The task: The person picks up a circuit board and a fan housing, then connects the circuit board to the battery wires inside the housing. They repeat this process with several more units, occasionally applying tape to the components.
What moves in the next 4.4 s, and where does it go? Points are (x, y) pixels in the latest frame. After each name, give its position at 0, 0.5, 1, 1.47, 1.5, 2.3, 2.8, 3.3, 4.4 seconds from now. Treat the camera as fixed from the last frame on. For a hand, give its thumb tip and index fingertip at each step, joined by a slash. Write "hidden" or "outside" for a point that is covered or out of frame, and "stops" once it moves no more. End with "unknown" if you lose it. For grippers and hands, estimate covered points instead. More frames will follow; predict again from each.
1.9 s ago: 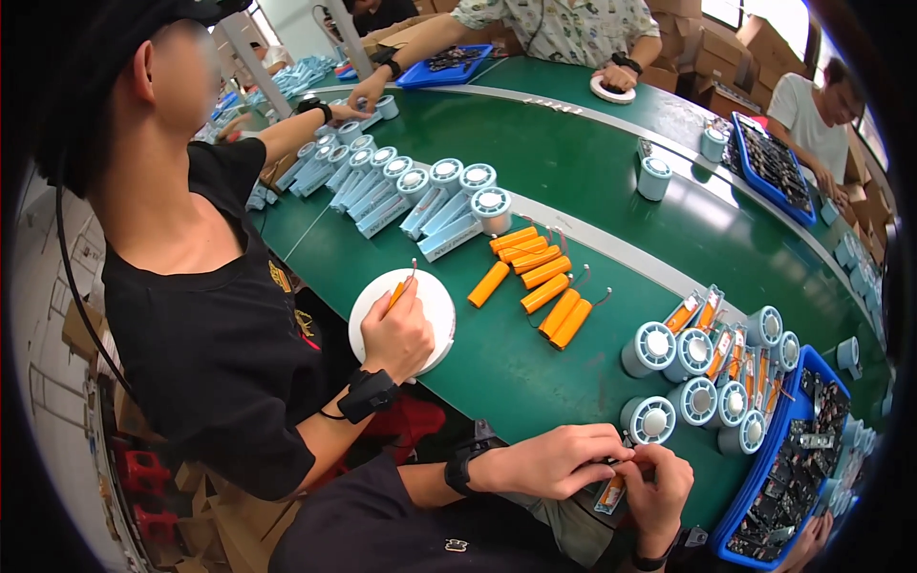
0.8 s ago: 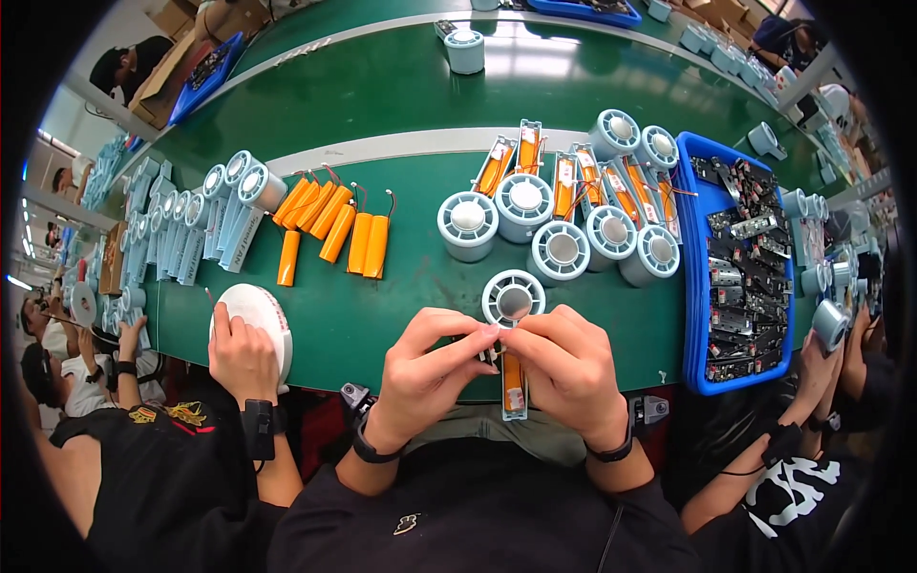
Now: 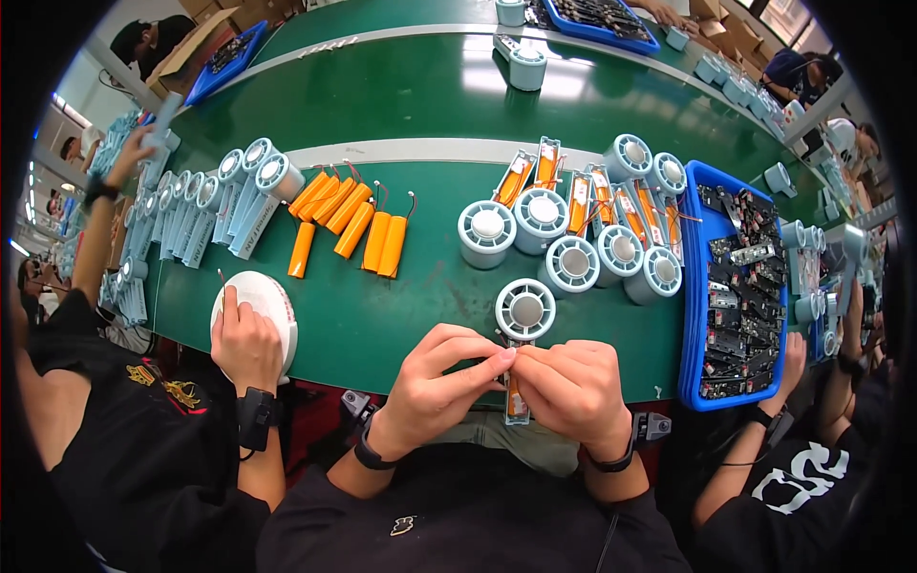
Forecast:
light blue fan housing with battery: (523, 327) (524, 327) (525, 325) (524, 326) (525, 325) (527, 329) (524, 308) (507, 312) (517, 325)
black circuit board: (504, 367) (500, 372) (500, 369) (493, 364) (493, 364) (509, 367) (497, 382) (472, 357) (481, 333)
left hand: (498, 387)/(514, 356) (496, 385)/(507, 354) (495, 383)/(501, 354) (491, 378)/(497, 347) (490, 378)/(496, 346) (504, 375)/(505, 354) (492, 386)/(491, 375) (459, 369)/(470, 345) (484, 369)/(492, 344)
right hand: (522, 372)/(517, 361) (524, 378)/(512, 363) (523, 378)/(509, 359) (518, 372)/(507, 357) (518, 372)/(507, 357) (514, 372)/(509, 363) (506, 360)/(503, 344) (505, 365)/(496, 347) (515, 367)/(505, 343)

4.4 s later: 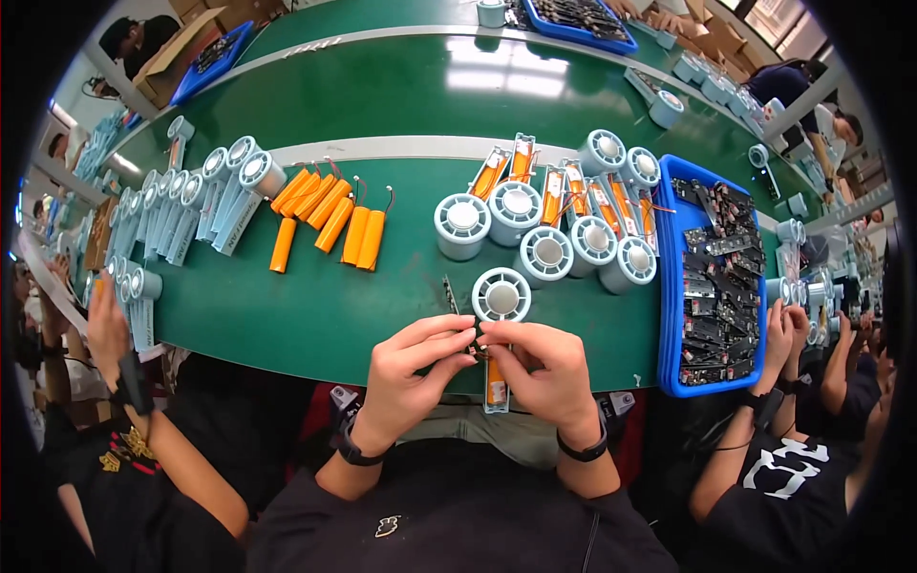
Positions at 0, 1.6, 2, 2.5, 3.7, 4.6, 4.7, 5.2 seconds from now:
light blue fan housing with battery: (500, 312) (496, 305) (498, 302) (507, 307) (510, 310) (502, 306) (498, 305) (492, 291)
black circuit board: (464, 321) (444, 304) (448, 303) (461, 306) (466, 303) (468, 291) (466, 290) (456, 283)
left hand: (467, 357)/(475, 331) (453, 342)/(463, 326) (460, 350)/(466, 335) (471, 357)/(482, 343) (480, 357)/(493, 344) (473, 360)/(489, 346) (466, 357)/(480, 345) (454, 338)/(463, 326)
right hand: (498, 355)/(488, 329) (477, 353)/(466, 316) (480, 350)/(476, 345) (498, 348)/(495, 342) (504, 350)/(500, 341) (498, 354)/(495, 349) (491, 352)/(489, 346) (478, 347)/(481, 346)

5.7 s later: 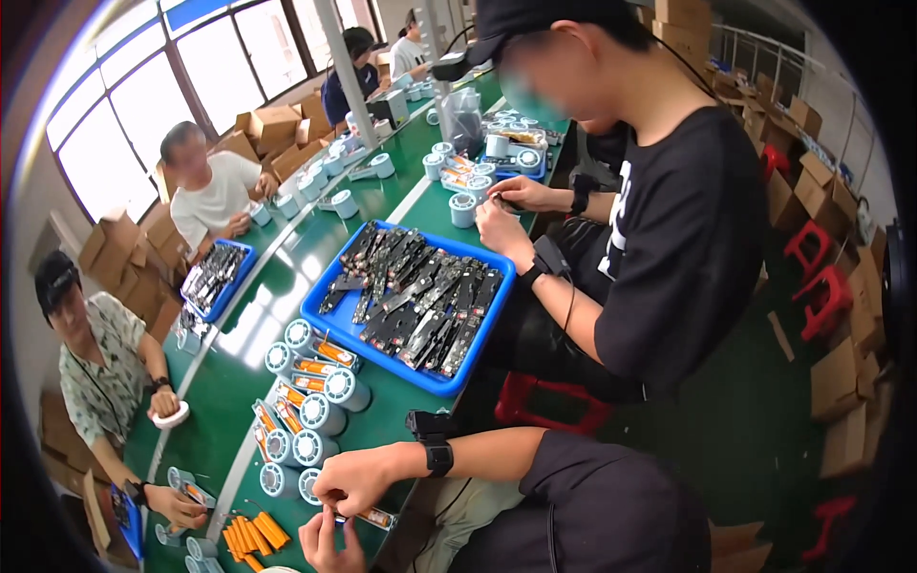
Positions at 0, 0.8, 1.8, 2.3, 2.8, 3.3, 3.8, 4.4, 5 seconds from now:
light blue fan housing with battery: (315, 487) (337, 487) (360, 495) (362, 483) (347, 491) (357, 478) (341, 471) (378, 480) (368, 479)
black circuit board: hidden hidden (377, 482) (374, 466) (366, 476) (379, 466) (400, 447) (384, 459) (376, 462)
left hand: (345, 521)/(325, 505) (340, 493)/(334, 475) (362, 504)/(353, 493) (356, 488)/(348, 481) (355, 501)/(347, 490) (360, 494)/(353, 485) (363, 484)/(357, 484) (354, 487)/(350, 485) (353, 493)/(350, 484)
right hand: (341, 512)/(344, 504) (378, 495)/(376, 483) (388, 485)/(368, 479) (388, 470)/(365, 464) (380, 476)/(360, 466) (386, 471)/(370, 464) (399, 465)/(382, 457) (388, 471)/(368, 462) (381, 471)/(363, 462)

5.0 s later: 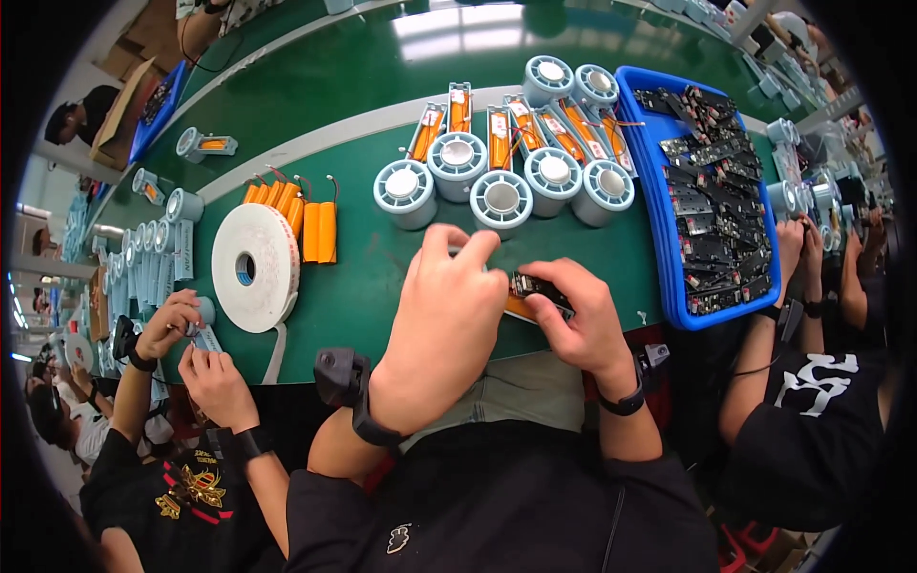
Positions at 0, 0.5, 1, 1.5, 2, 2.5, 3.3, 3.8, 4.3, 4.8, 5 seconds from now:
light blue fan housing with battery: (513, 298) (486, 283) (485, 281) (506, 275) (502, 266) (329, 112) (379, 139) (377, 123) (385, 60) (413, 54) (413, 54)
black circuit board: (539, 289) (538, 286) (538, 299) (552, 310) (486, 225) (357, 84) (381, 100) (369, 96) (387, 36) (417, 28) (417, 28)
bunch of orange batteries: (298, 215) (298, 215) (298, 215) (298, 215) (298, 215) (298, 215) (298, 215) (298, 215) (298, 215) (288, 212) (262, 200)
left hand: (482, 297)/(489, 283) (491, 315)/(486, 298) (490, 320)/(494, 301) (501, 316)/(497, 304) (504, 309)/(506, 299) (347, 144)/(330, 150) (399, 133)/(382, 147) (404, 140)/(370, 131) (398, 91)/(381, 65) (347, 238)/(325, 192) (307, 202)/(282, 173)
right hand: (532, 301)/(525, 272) (533, 311)/(532, 276) (525, 310)/(528, 280) (564, 309)/(550, 289) (557, 298)/(541, 283) (557, 304)/(544, 300) (555, 321)/(544, 316) (558, 309)/(547, 310) (557, 319)/(547, 320) stops

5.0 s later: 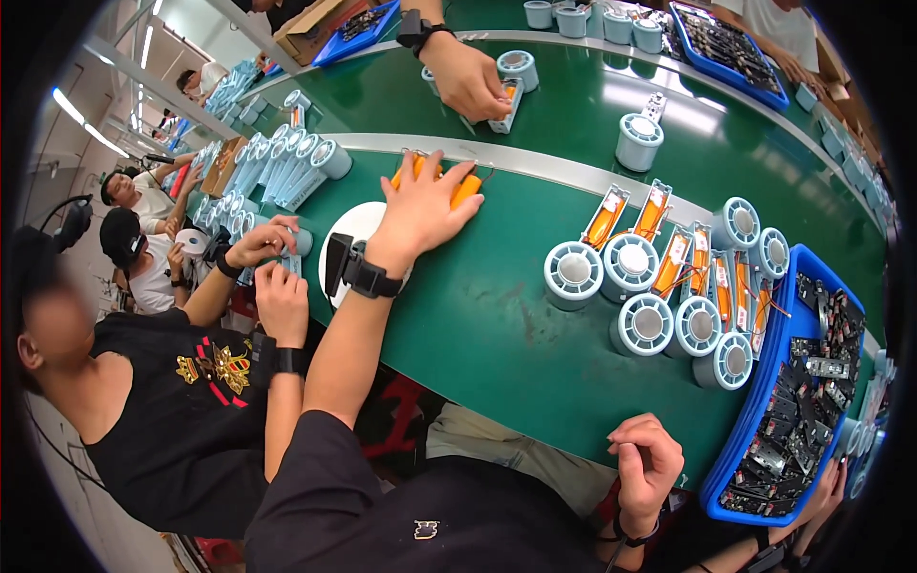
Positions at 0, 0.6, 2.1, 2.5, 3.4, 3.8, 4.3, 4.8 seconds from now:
bunch of orange batteries: (437, 180) (354, 174) stops
light blue fan housing with battery: (580, 261) (580, 261) (580, 261) (580, 261) (586, 250) (463, 280) (544, 347) (547, 349)
light blue fan housing with battery: (434, 80) (434, 80) (523, 109) (539, 113) (568, 103) stops
left hand: (475, 206)/(465, 164) (421, 164)/(399, 136) (518, 100)/(495, 82) (532, 101)/(509, 93) (586, 293)/(564, 240) (456, 289)/(482, 276) (522, 355)/(564, 365) (477, 379)/(516, 392)
right hand: (622, 447)/(614, 440) (621, 445)/(614, 440) (632, 430)/(623, 425) (633, 429)/(625, 425) (627, 429)/(617, 424) (611, 440)/(602, 434) (795, 373)/(801, 364) (807, 330)/(823, 340)

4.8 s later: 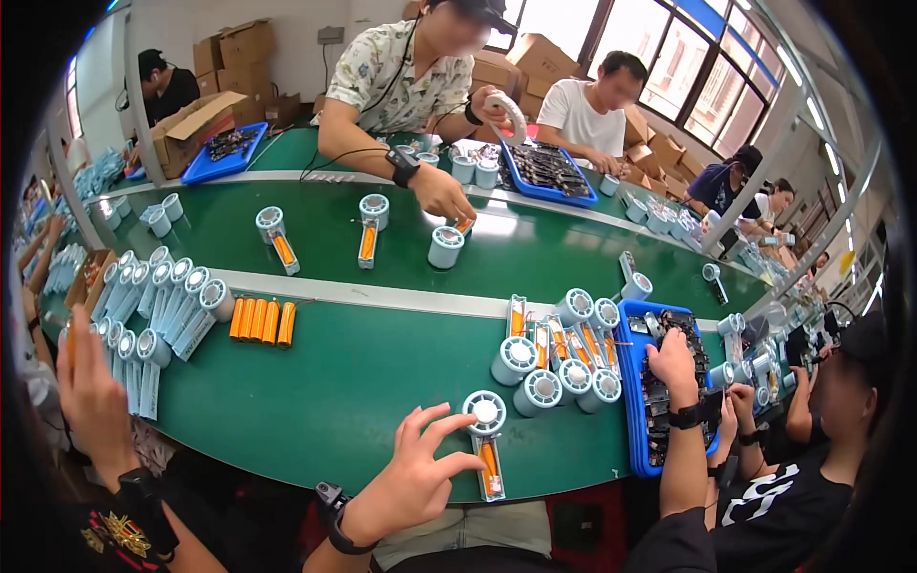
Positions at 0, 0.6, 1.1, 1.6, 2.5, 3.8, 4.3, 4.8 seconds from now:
light blue fan housing with battery: (450, 242) (450, 242) (450, 242) (498, 245) (481, 346) stops
black circuit board: hidden (666, 325) (669, 322) (642, 339) (629, 343) (616, 347) (619, 346) (623, 346)
light blue fan housing with battery: (372, 222) (372, 222) (372, 222) (372, 222) (372, 222) (508, 262) (480, 307) (480, 307)
left hand: (439, 473)/(479, 467) (430, 459)/(462, 451) (487, 332)/(499, 325) (503, 265)/(481, 236) (478, 365)/(454, 326) (479, 300)/(478, 292) (444, 369)/(452, 358) (415, 328)/(402, 325)
right hand: (650, 345)/(666, 344) (659, 342)/(674, 346) (654, 338)/(668, 349) (634, 354)/(650, 362) (633, 357)/(647, 364) (627, 354)/(636, 358) (631, 351)/(639, 354) (639, 343)/(643, 349)

